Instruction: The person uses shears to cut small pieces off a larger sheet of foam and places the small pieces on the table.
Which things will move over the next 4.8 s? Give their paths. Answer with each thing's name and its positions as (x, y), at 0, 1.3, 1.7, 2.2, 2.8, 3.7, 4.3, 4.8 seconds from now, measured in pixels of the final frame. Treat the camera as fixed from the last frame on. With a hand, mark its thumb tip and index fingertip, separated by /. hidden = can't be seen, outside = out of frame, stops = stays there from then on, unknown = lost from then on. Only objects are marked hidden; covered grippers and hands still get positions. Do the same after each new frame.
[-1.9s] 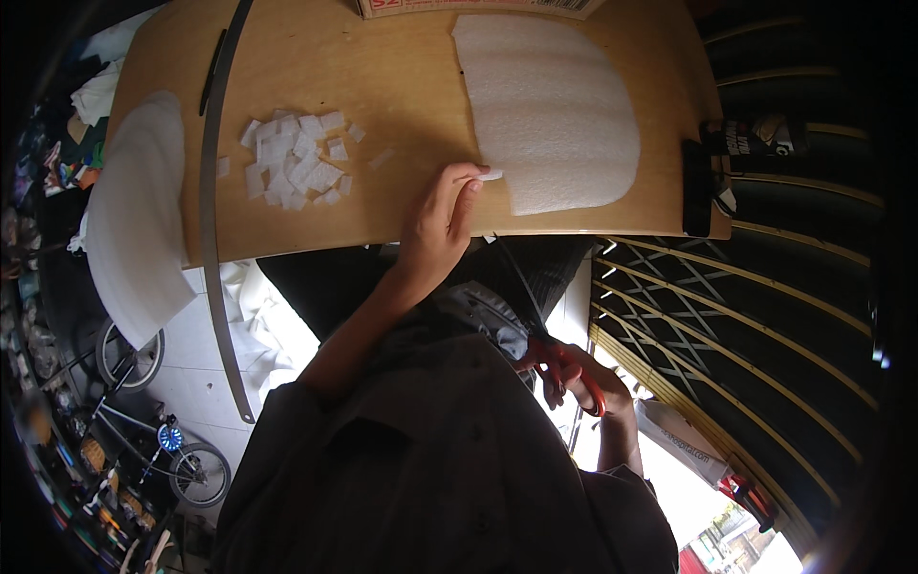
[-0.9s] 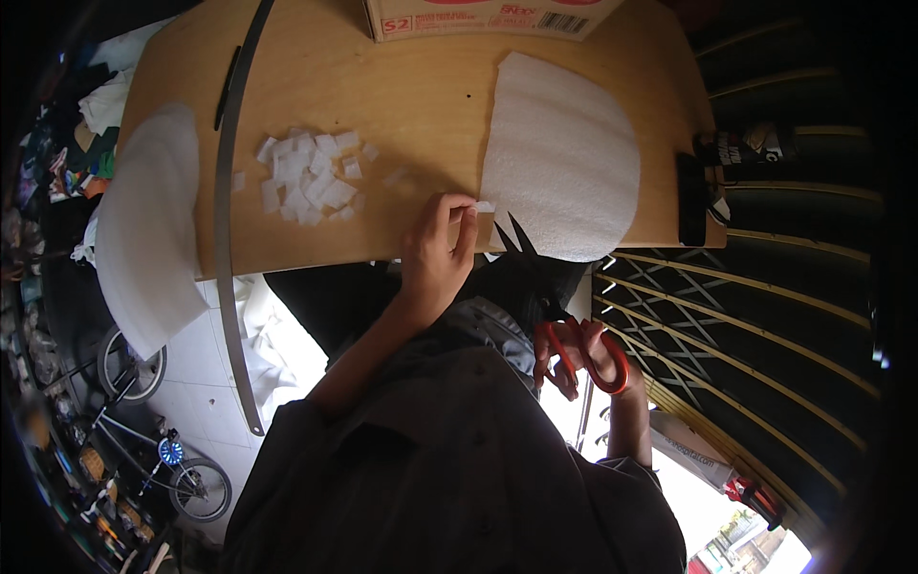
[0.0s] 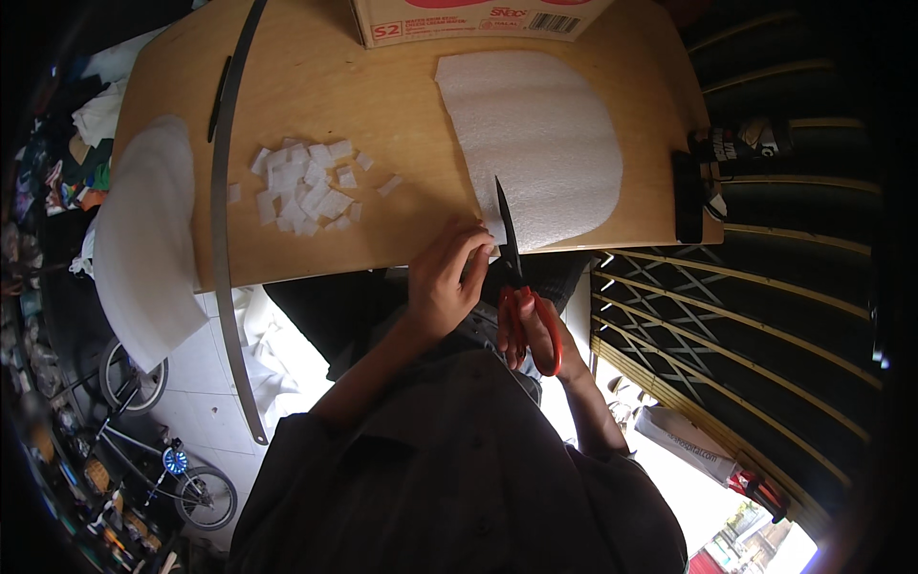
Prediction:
red-handled shears: (515, 276) (542, 300) (542, 288) (552, 245) (553, 223) (547, 202) (467, 287) (437, 303)
white foam sheet with notched edge: (535, 146) (544, 175) (538, 171) (550, 176) (550, 176) (546, 164) (542, 172) (542, 172)
short white foam strip: hidden hidden hidden hidden hidden (451, 169) (376, 214) (359, 252)
small rectangular foam piece: hidden hidden hidden hidden hidden hidden (357, 202) (316, 239)
left hand: (485, 247)/(487, 237) (452, 178)/(446, 181) (451, 179)/(439, 187) (460, 168)/(456, 187) (458, 174)/(456, 187) (441, 169)/(441, 175) (365, 226)/(372, 221) (355, 244)/(363, 250)
right hand: (531, 295)/(508, 333) (560, 341)/(535, 336) (575, 330)/(537, 324) (580, 267)/(551, 281) (584, 214)/(571, 264) (568, 215)/(571, 243) (467, 338)/(480, 320) (433, 350)/(452, 331)

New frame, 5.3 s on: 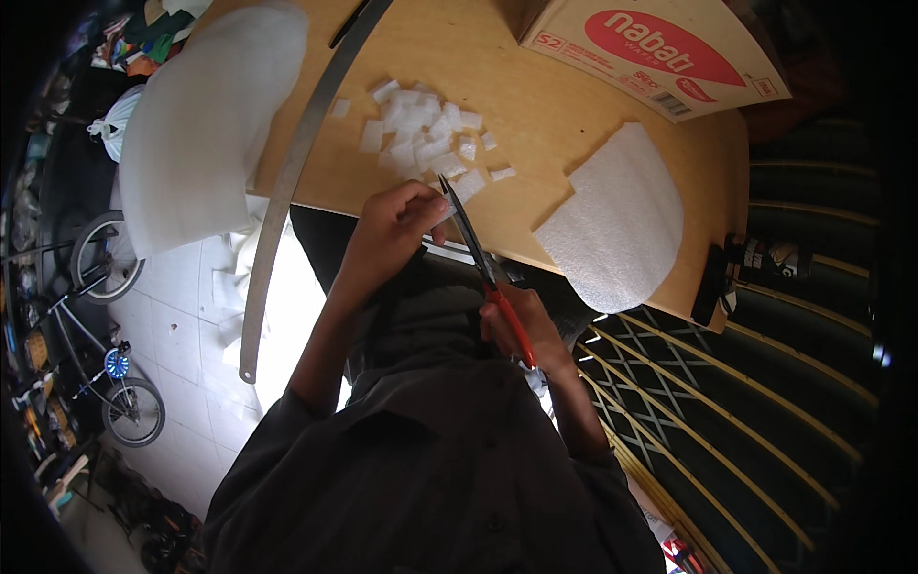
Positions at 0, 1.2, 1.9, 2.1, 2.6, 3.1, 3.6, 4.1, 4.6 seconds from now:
red-handled shears: (489, 284) (511, 295) (519, 286) (525, 280) (502, 281) (488, 276) (574, 304) (643, 335) (635, 349)
white foam sheet with notched edge: (617, 220) (617, 220) (617, 220) (617, 220) (617, 220) (617, 220) (625, 218) (610, 248) (589, 228)
small rectangular foam piece: (468, 185) hidden (515, 136) (524, 145) (500, 197) (468, 153) hidden hidden hidden
left hand: (446, 205)/(445, 214) (444, 146)/(454, 134) (471, 146)/(473, 136) (468, 148)/(476, 141) (466, 194)/(460, 188) (439, 157)/(433, 150) (548, 241)/(555, 222) (549, 205)/(583, 199) (577, 212)/(604, 206)
right hand: (478, 309)/(487, 319) (522, 346)/(504, 330) (526, 336)/(501, 316) (533, 336)/(498, 312) (511, 324)/(488, 313) (481, 306)/(484, 315) (576, 345)/(541, 337) (647, 355)/(607, 348) (630, 387)/(594, 357)

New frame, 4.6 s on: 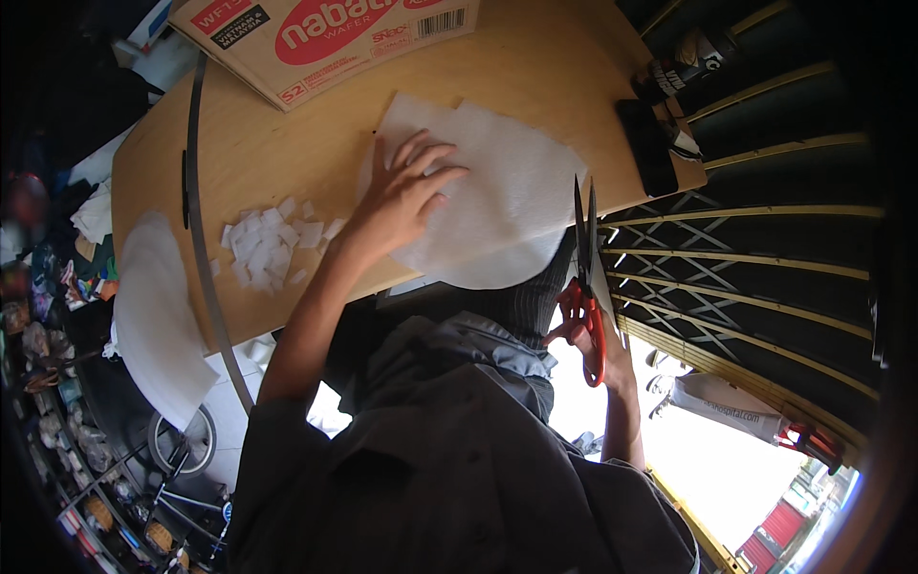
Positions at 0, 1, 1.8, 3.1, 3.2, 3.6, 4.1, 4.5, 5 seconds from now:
red-handled shears: (585, 281) (530, 297) (532, 286) (516, 284) (516, 275) (516, 263) (516, 263) (520, 252) (514, 242)
white foam sheet with notched edge: (473, 194) (408, 170) (404, 171) stops
left hand: (435, 196)/(455, 171) (451, 257)/(463, 221) (467, 259)/(465, 221) (475, 221)/(474, 210) (480, 226)/(478, 214) (482, 228)/(479, 215) (471, 215)/(468, 200) (472, 217)/(475, 205) (472, 219)/(473, 206)
right hand: (584, 334)/(557, 311) (532, 334)/(519, 329) (525, 311)/(523, 328) (514, 304)/(510, 318) (512, 294)/(510, 312) (504, 276)/(513, 316) (504, 278)/(515, 312) (510, 267)/(513, 291) (504, 250)/(514, 300)

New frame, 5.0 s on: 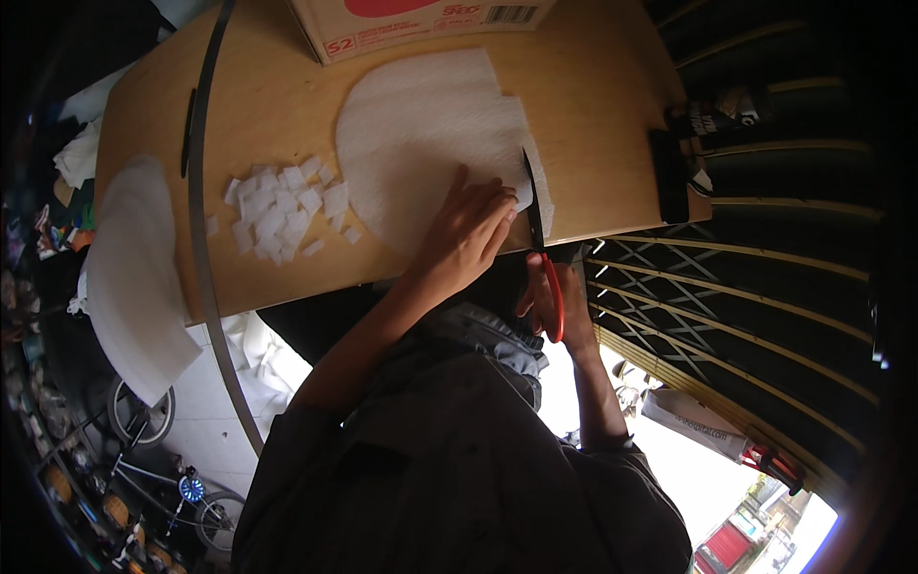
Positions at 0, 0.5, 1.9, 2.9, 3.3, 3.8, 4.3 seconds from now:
red-handled shears: (539, 244) (542, 241) (568, 333) (554, 287) (557, 290) (554, 280) (552, 264)
white foam sheet with notched edge: (435, 151) (438, 152) (472, 147) (472, 131) stops
left hand: (508, 215)/(511, 202) (508, 217)/(511, 205) (506, 198)/(521, 175) (491, 210)/(490, 193) (490, 205)/(486, 193) (493, 205)/(491, 193) (496, 212)/(489, 200)
right hand: (532, 250)/(526, 300) (540, 252)/(529, 281) (590, 374)/(552, 373) (562, 311)/(540, 329) (567, 317)/(538, 332) (565, 305)/(536, 324) (552, 277)/(546, 313)

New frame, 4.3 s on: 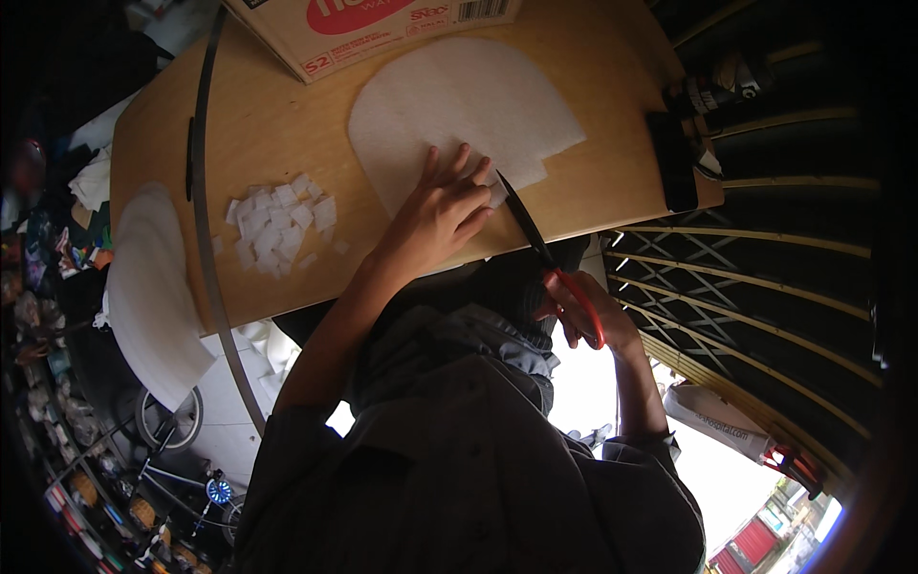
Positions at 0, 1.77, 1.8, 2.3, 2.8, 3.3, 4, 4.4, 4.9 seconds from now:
red-handled shears: (549, 263) (433, 302) (431, 303) (393, 287) (388, 305) (394, 295) (390, 303) (391, 292) (392, 307)
narrow white foam strip: (491, 199) (369, 249) (364, 252) (306, 266) (289, 275) (300, 272) (299, 274) (298, 274) (303, 283)
left hand: (486, 213)/(478, 201) (356, 254)/(359, 259) (352, 256)/(354, 260) (298, 267)/(302, 266) (284, 277)/(288, 270) (294, 275)/(302, 276) (299, 275)/(306, 280) (290, 274)/(299, 271) (297, 277)/(303, 280)
right hand: (547, 277)/(547, 313) (437, 346)/(441, 332) (431, 344)/(439, 332) (392, 322)/(412, 329) (395, 347)/(393, 320) (398, 331)/(400, 320) (399, 345)/(393, 320) (395, 329)/(407, 327) (399, 349)/(396, 324)

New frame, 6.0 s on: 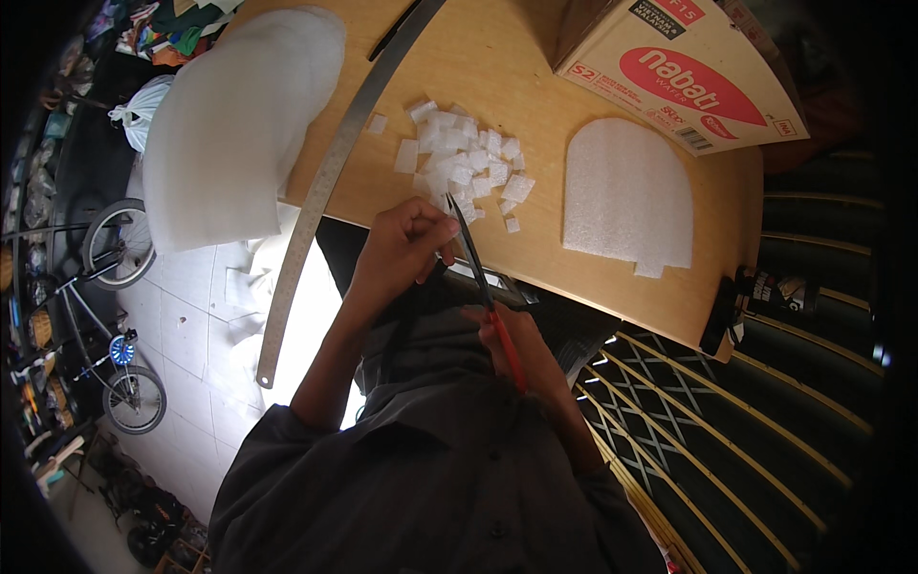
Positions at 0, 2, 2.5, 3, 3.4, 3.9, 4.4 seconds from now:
red-handled shears: (486, 297) (564, 321) (600, 343) (600, 363) (616, 339) (593, 315) (612, 346)
white foam sheet with notched edge: (628, 195) (628, 195) (628, 195) (629, 217) stops
right hand: (474, 334)/(474, 317) (552, 339)/(539, 340) (606, 365)/(569, 370) (605, 389)/(562, 382) (605, 382)/(576, 345) (561, 370)/(573, 333) (586, 374)/(583, 353)

